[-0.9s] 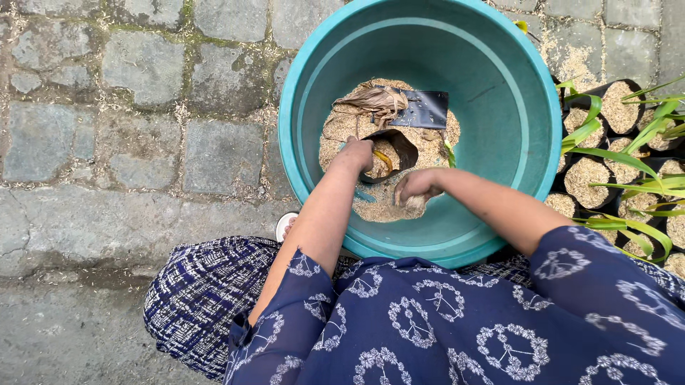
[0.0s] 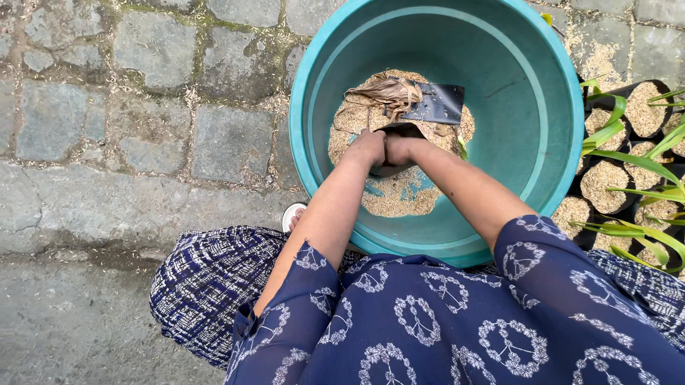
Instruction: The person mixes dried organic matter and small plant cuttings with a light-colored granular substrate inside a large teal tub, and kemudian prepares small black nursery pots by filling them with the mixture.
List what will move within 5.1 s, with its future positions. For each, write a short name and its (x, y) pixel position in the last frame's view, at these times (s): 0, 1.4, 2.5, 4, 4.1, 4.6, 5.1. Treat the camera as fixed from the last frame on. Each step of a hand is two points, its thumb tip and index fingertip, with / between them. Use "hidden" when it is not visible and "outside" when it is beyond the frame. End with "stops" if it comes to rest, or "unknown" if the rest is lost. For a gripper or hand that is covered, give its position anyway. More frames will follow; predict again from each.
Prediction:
open black nursery bag: (394, 148) (382, 152) (376, 57) (368, 122) stops
flat folded black nursery bag: (435, 104) (437, 105) (421, 177) stops
bunch of dried brown leaves: (387, 94) (386, 96) (367, 181) stops
left hand: (380, 152)/(384, 138) (365, 134)/(369, 134) (347, 63)/(355, 42) (355, 138)/(361, 104) (355, 137)/(357, 102) (364, 132)/(362, 101) (358, 120)/(360, 104)
right hand: (386, 167)/(388, 165) (415, 113)/(419, 92) (402, 82)/(408, 76) (408, 109)/(408, 101) (397, 104)/(398, 91) (415, 98)/(416, 98) (449, 131)/(448, 137)

